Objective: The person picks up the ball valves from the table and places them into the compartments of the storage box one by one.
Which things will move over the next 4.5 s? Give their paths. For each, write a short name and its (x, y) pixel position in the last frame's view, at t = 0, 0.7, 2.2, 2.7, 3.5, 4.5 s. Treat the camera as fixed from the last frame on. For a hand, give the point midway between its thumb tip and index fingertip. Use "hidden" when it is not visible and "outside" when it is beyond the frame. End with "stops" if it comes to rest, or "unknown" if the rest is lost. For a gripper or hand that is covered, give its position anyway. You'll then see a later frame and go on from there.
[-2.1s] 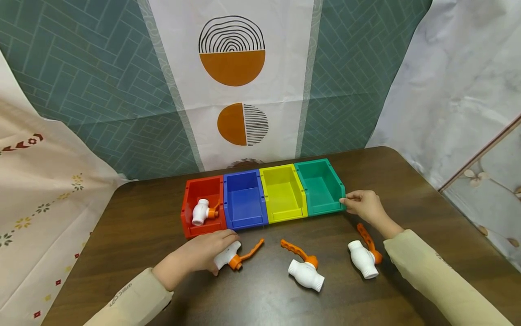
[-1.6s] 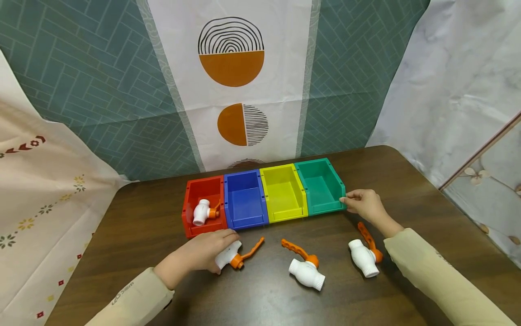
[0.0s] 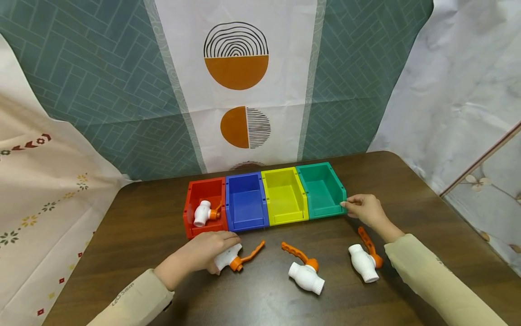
white ball valve with orange handle: (232, 258) (232, 257) (232, 230) (233, 216) (236, 202) (241, 194)
left hand: (226, 258) (227, 257) (227, 234) (227, 219) (233, 204) (238, 196)

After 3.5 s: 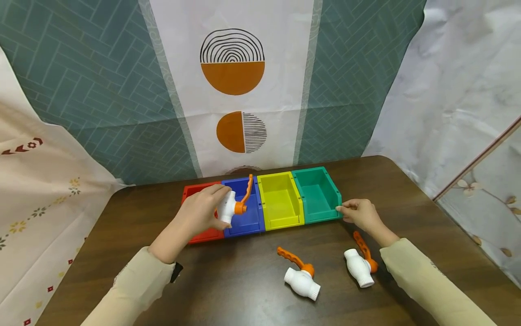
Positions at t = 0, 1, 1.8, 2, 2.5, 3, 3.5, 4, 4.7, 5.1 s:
white ball valve with orange handle: (232, 206) (237, 199) (240, 202) (240, 204) (239, 206) (240, 208) stops
left hand: (228, 209) (233, 201) (236, 205) (237, 206) (236, 208) (237, 209) (238, 209) (238, 209) stops

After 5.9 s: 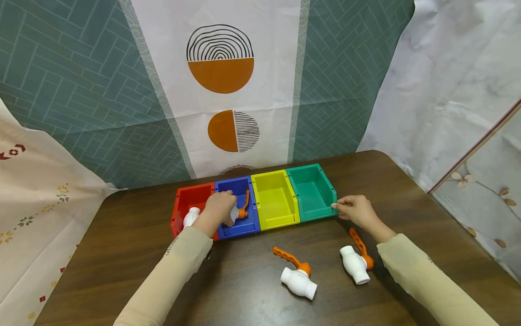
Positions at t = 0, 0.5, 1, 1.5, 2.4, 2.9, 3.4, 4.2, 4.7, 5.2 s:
left hand: (231, 215) (232, 214) (232, 214) (223, 198) (175, 215) (171, 218) (172, 218) (171, 223) stops
right hand: (332, 206) (332, 206) (332, 206) (332, 206) (332, 206) (331, 206) (331, 206) (332, 197) (311, 217) (296, 252)

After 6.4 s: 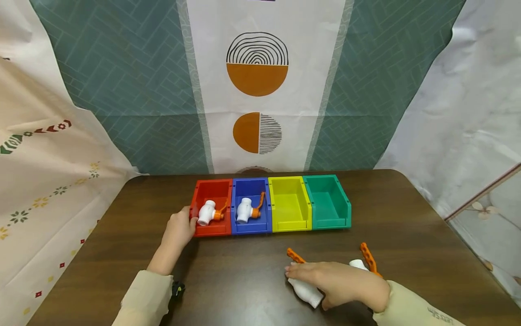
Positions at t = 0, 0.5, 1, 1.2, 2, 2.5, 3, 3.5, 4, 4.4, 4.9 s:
white ball valve with orange handle: (307, 287) (307, 287) (307, 287) (306, 286) (305, 286) (301, 292) (304, 294) (305, 280) (305, 270) (302, 255) (297, 241)
right hand: (303, 291) (302, 290) (301, 292) (301, 292) (298, 290) (294, 295) (297, 297) (298, 283) (299, 271) (295, 257) (290, 242)

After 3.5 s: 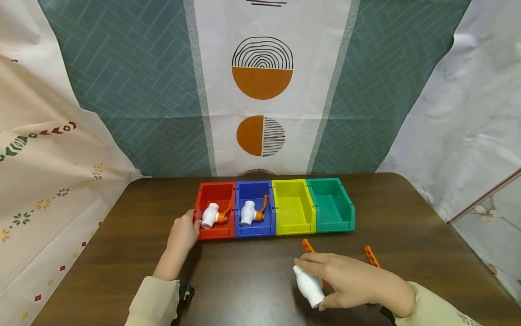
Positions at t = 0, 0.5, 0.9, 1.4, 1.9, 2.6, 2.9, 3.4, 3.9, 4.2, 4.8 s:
white ball valve with orange handle: (311, 283) (311, 273) (308, 258) (302, 243) (299, 229) (294, 218) (292, 213) (291, 210) (289, 208) stops
right hand: (304, 285) (305, 273) (301, 259) (296, 245) (292, 232) (287, 220) (285, 216) (285, 211) (283, 209) stops

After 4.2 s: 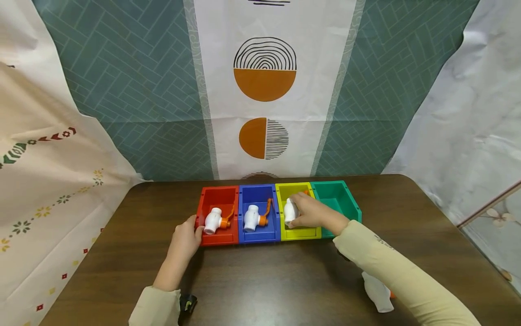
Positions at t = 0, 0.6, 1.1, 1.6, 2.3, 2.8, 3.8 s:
right hand: (286, 214) (285, 212) (285, 214) (284, 217) (285, 218) (284, 216) (299, 207)

